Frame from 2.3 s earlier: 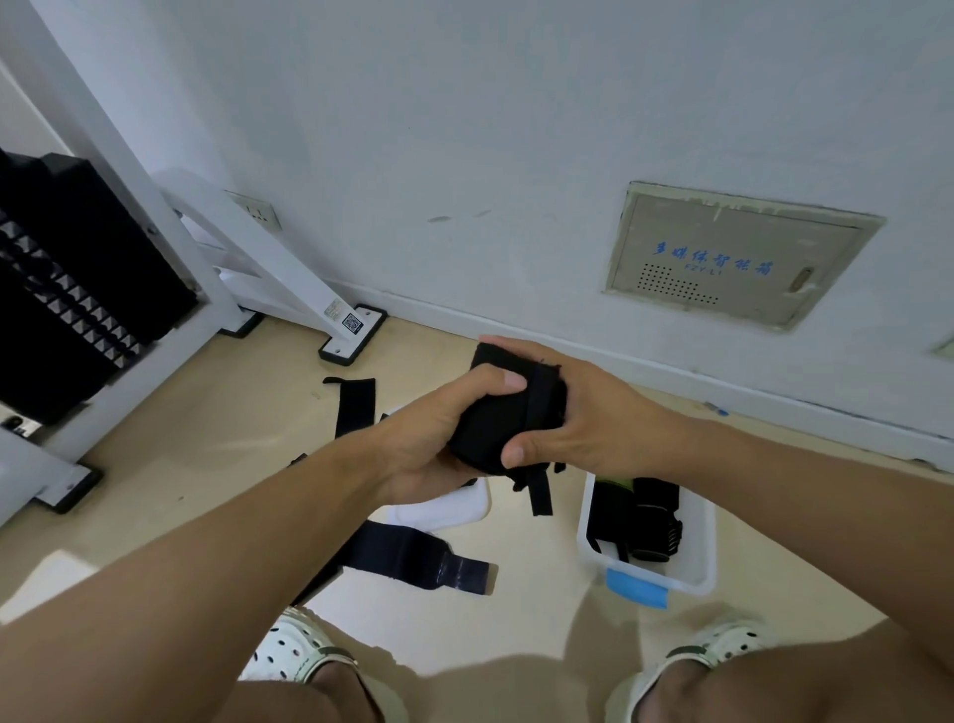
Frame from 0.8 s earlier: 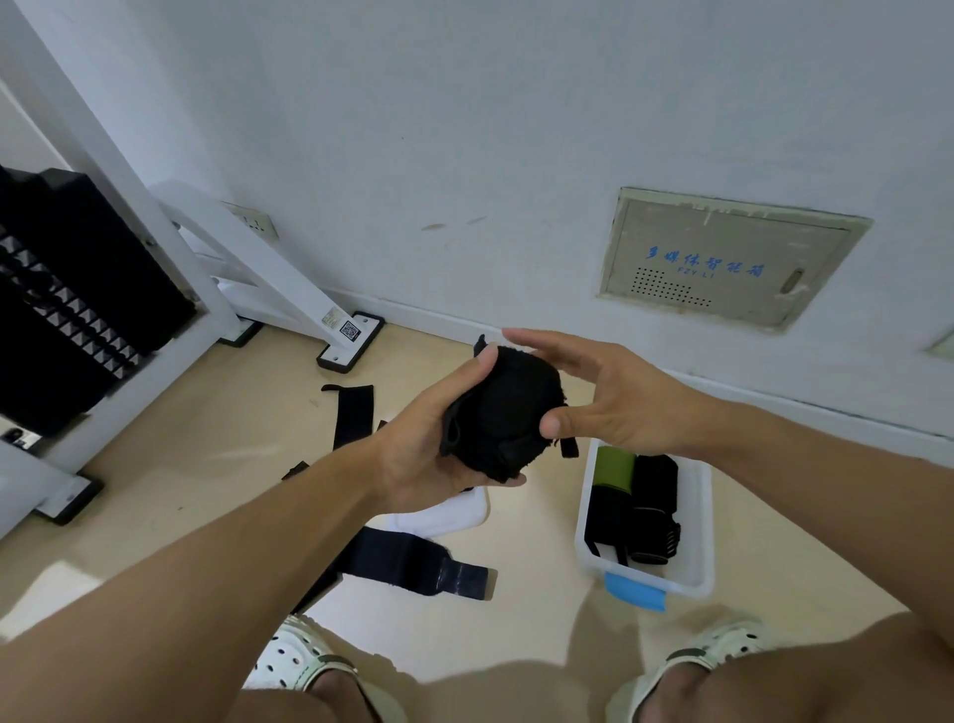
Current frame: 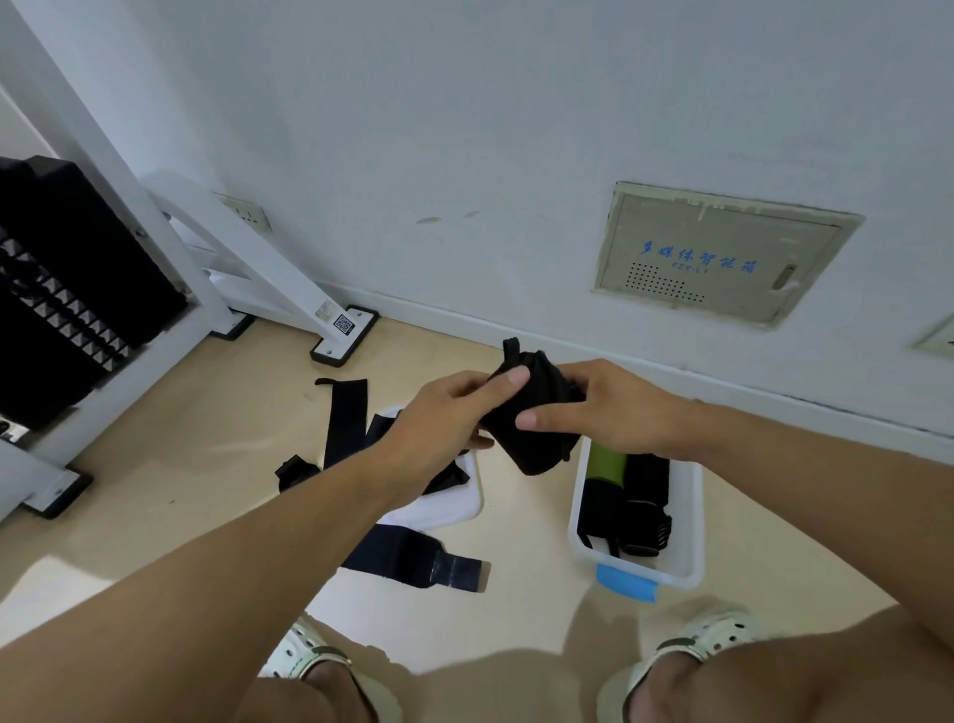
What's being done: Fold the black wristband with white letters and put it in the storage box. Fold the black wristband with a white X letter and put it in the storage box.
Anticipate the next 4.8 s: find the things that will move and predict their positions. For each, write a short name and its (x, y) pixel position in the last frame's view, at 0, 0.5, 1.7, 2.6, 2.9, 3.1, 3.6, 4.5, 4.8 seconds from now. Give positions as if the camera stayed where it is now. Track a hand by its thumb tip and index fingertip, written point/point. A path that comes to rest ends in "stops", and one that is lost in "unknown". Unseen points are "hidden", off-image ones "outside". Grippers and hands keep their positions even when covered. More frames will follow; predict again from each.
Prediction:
rolled black wristband: (534, 413) (578, 433) (609, 523) (604, 523) (607, 519) (598, 510) stops
black wristband with white XTEP letters: (392, 552) (392, 552) (392, 552) (392, 552) (392, 552) (392, 552) (392, 552) (326, 520) (253, 495)
left hand: (524, 365)/(521, 394) (580, 383)/(574, 408) (584, 450)/(560, 433) (573, 459)/(553, 446) (557, 454)/(537, 444) (520, 453)/(501, 447) (377, 491)/(367, 484) (350, 524)/(361, 493) (350, 521)/(345, 464)
right hand: (518, 422)/(521, 414) (577, 420)/(558, 422) (600, 548)/(605, 514) (599, 545)/(612, 523) (590, 541)/(615, 523) (597, 453)/(596, 450) (452, 550)/(449, 541) (429, 565)/(433, 567) (368, 466)/(370, 472)

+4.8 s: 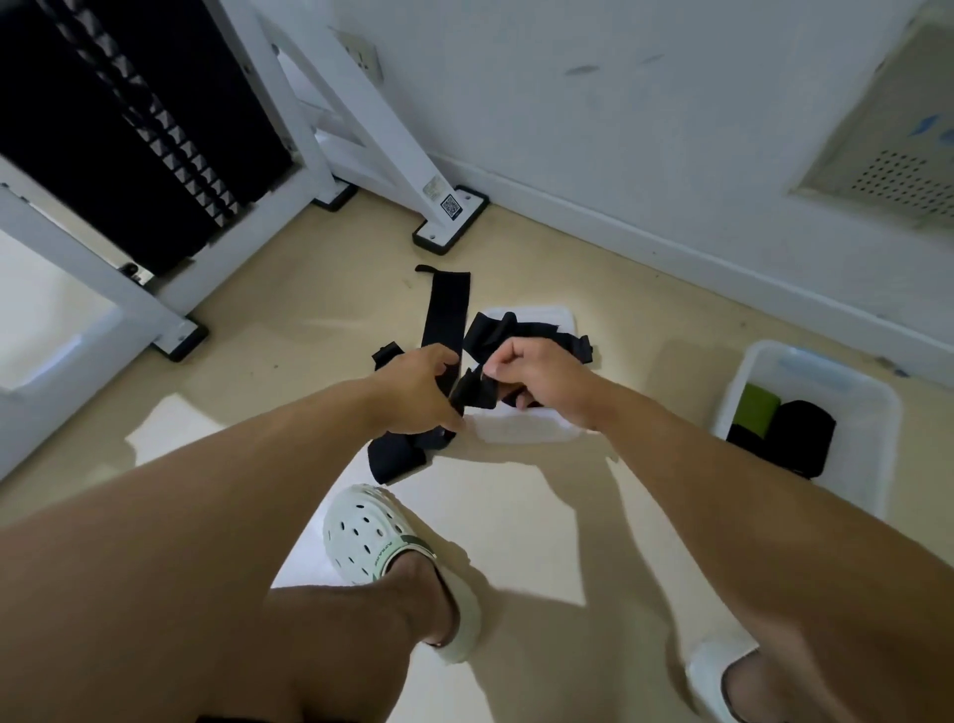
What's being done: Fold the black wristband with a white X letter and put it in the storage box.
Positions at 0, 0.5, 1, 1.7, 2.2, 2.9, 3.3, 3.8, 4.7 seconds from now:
black wristband with white XTEP letters: (452, 405) (547, 369) (554, 402) (544, 376) (519, 343) (725, 340) outside outside outside
black wristband with white X logo: (444, 322) (444, 322) (444, 322) (442, 344) (445, 354) (524, 266) (596, 229) (617, 357) (598, 317)
left hand: (465, 427)/(460, 361) (481, 269)/(486, 283) (490, 286)/(494, 299) (450, 387)/(438, 383) (427, 395)/(438, 384) (524, 204)/(544, 179) (594, 158)/(593, 133) (741, 311)/(691, 271) (662, 204)/(694, 202)
right hand: (488, 368)/(490, 376) (515, 330)/(511, 338) (517, 382)/(509, 382) (515, 407)/(516, 410) (499, 393)/(496, 392) (557, 292)/(566, 242) (751, 235)/(703, 241) (716, 327)/(746, 303) (769, 226)/(728, 242)

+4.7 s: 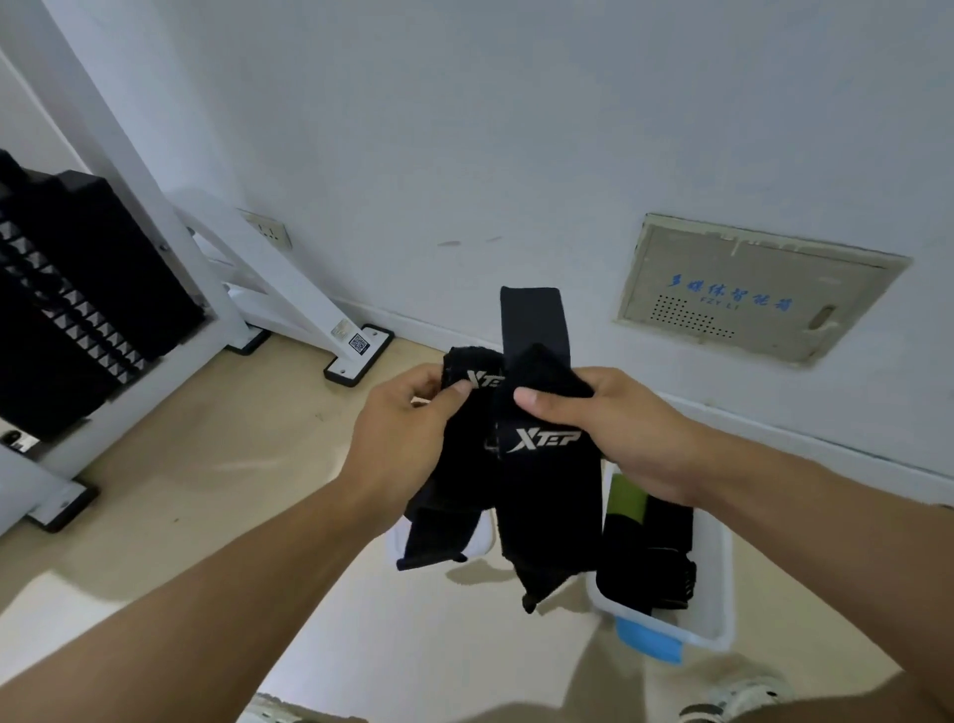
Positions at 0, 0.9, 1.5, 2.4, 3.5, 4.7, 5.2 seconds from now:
black wristband with white XTEP letters: (549, 470) (528, 468) (497, 478) (501, 486) (512, 482) (523, 465) (506, 467)
black wristband with white X logo: (461, 447) (468, 468) (451, 469) (478, 494) (496, 492) (512, 473) (498, 473)
left hand: (464, 379)/(483, 377) (458, 388)/(501, 375) (449, 370)/(460, 371) (483, 406)/(479, 381) (499, 467)/(505, 454) (489, 430)/(521, 470) (496, 432)/(507, 443)
right hand: (521, 395)/(508, 402) (500, 398)/(498, 376) (486, 433)/(485, 421) (496, 408)/(504, 380) (518, 381)/(527, 372) (502, 421)/(490, 414) (502, 435)/(496, 423)

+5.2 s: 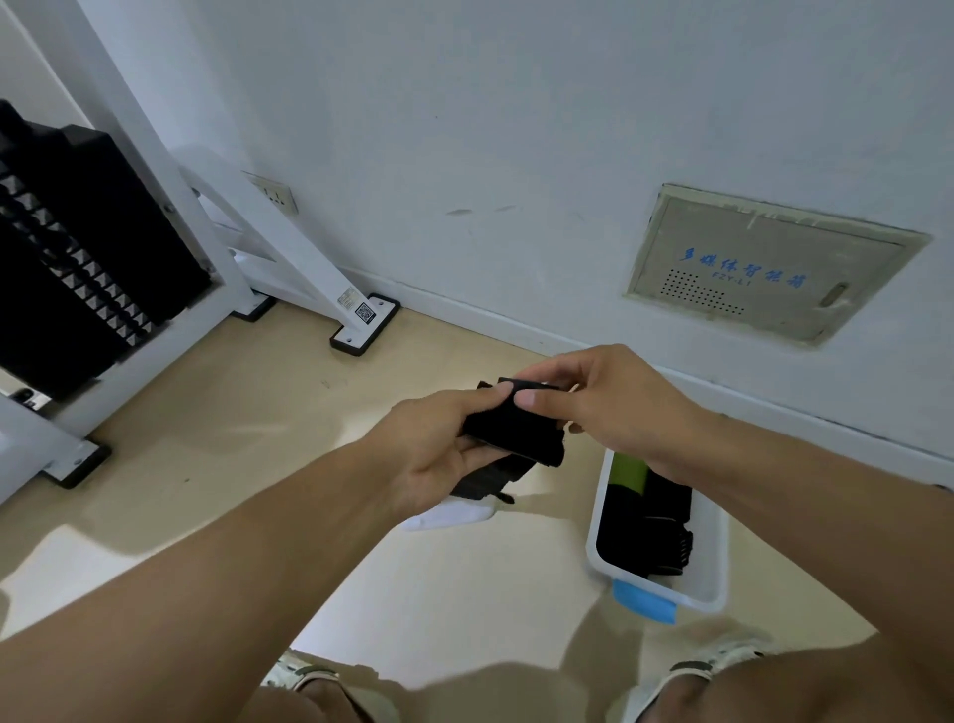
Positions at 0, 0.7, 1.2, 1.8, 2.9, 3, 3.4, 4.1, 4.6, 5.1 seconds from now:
black wristband with white XTEP letters: (517, 428) (499, 420) (529, 413) (525, 430) (496, 415) (500, 406) (486, 393) (507, 376) (494, 416) (496, 387)
black wristband with white X logo: (513, 429) (494, 421) (523, 413) (521, 428) (496, 415) (500, 406) (486, 393) (507, 376) (494, 416) (496, 387)
left hand: (509, 393)/(518, 406) (476, 415)/(503, 413) (512, 380)/(489, 372) (547, 466)/(536, 364) (519, 394)/(472, 431) (521, 384)/(489, 423) (513, 370)/(498, 410) (482, 341)/(495, 377) (514, 416)/(496, 437) (502, 371)/(503, 362)
right hand: (515, 396)/(509, 385) (501, 421)/(495, 417) (533, 374)/(540, 408) (523, 395)/(524, 401) (513, 427)/(499, 354) (494, 451)/(486, 369) (456, 444)/(470, 359) (479, 425)/(497, 309) (468, 459)/(483, 317) (464, 442)/(472, 352)

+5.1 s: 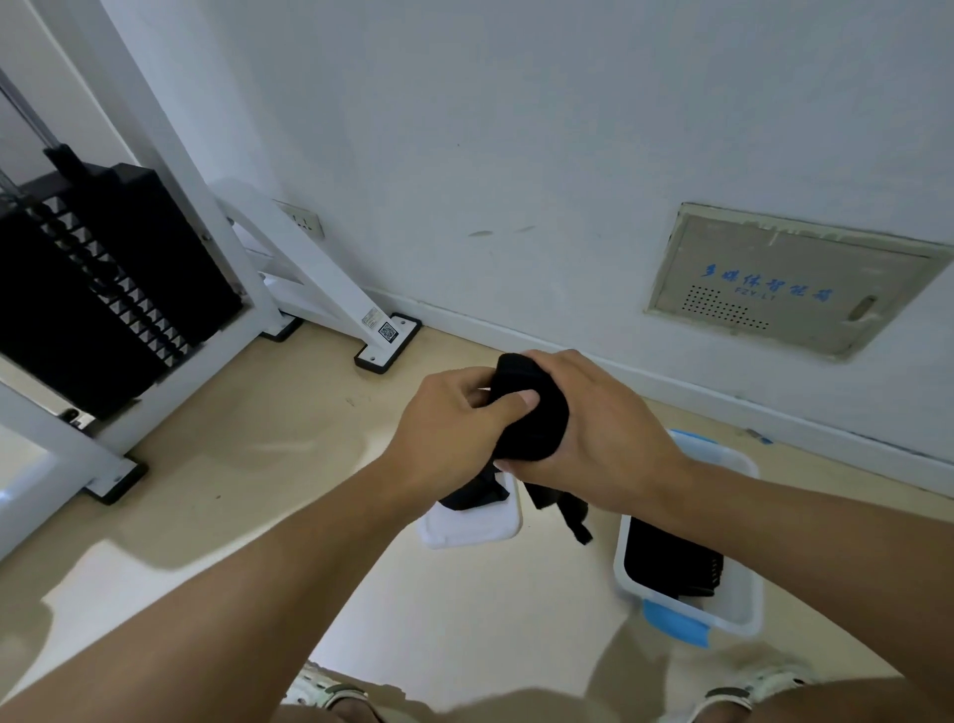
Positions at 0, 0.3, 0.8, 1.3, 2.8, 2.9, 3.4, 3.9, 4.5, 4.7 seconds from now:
black wristband with white XTEP letters: (528, 407) (532, 406) (532, 403) (529, 416) (531, 409) (532, 404) (523, 406) (508, 435) (545, 411) (538, 416)
black wristband with white X logo: (528, 407) (532, 406) (532, 403) (529, 416) (531, 409) (532, 404) (523, 406) (508, 435) (545, 411) (538, 416)
left hand: (534, 392)/(534, 383) (535, 398)/(530, 361) (520, 383)/(522, 362) (551, 416)/(529, 375) (551, 404)/(551, 394) (548, 388)/(555, 386) (557, 380)/(523, 376) (520, 441)/(516, 450) (549, 411)/(569, 420) (566, 424)/(577, 430)
right hand: (497, 461)/(503, 373) (523, 448)/(517, 393) (511, 470)/(524, 337) (518, 449)/(514, 349) (498, 480)/(511, 339) (495, 467)/(516, 334) (495, 468)/(540, 300) (510, 479)/(489, 348) (502, 497)/(513, 345) (496, 500)/(507, 363)

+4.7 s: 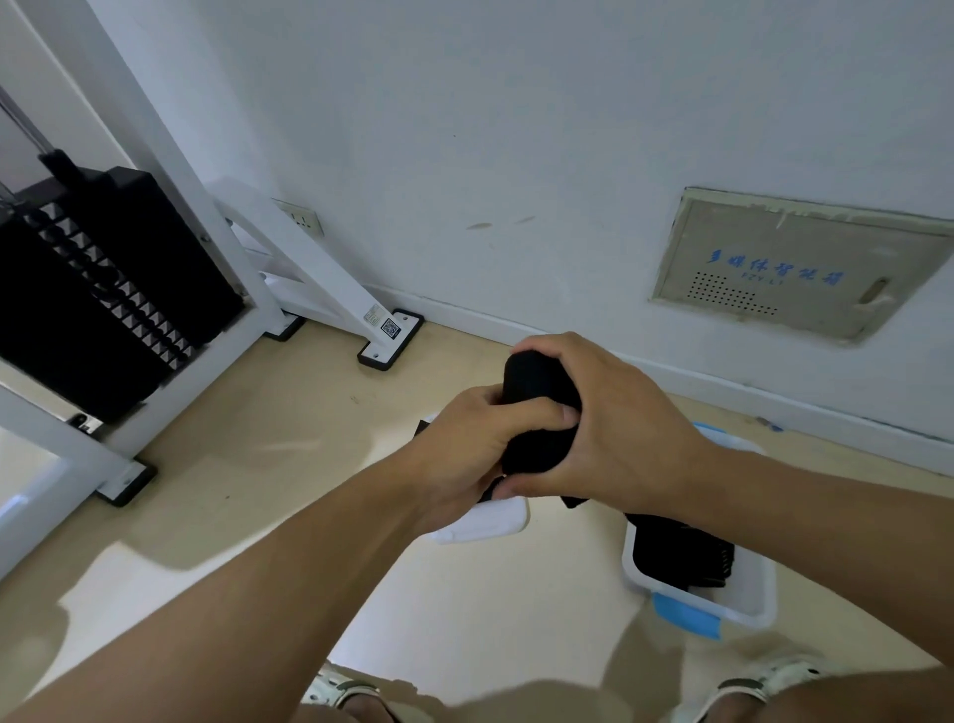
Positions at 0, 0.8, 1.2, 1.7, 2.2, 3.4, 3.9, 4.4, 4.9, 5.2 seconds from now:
black wristband with white XTEP letters: (538, 413) (534, 416) (544, 402) (547, 383) (530, 412) (517, 400) (555, 415) (626, 478) (691, 455) (747, 456)
black wristband with white X logo: (538, 413) (534, 416) (544, 402) (547, 383) (530, 412) (517, 400) (555, 415) (626, 478) (691, 455) (747, 456)
left hand: (568, 421)/(579, 426) (579, 406)/(572, 387) (569, 387)/(565, 401) (544, 345)/(554, 373) (560, 425)/(548, 447) (551, 404)/(537, 376) (577, 470)/(565, 389) (624, 502)/(648, 428) (643, 462)/(708, 420) (661, 473)/(709, 403)
right hand: (496, 500)/(505, 359) (516, 500)/(509, 351) (541, 456)/(525, 346) (518, 449)/(536, 315) (497, 483)/(497, 337) (564, 406)/(578, 354) (562, 477)/(557, 397) (629, 375)/(582, 453) (684, 400)/(639, 412) (732, 429)/(737, 432)

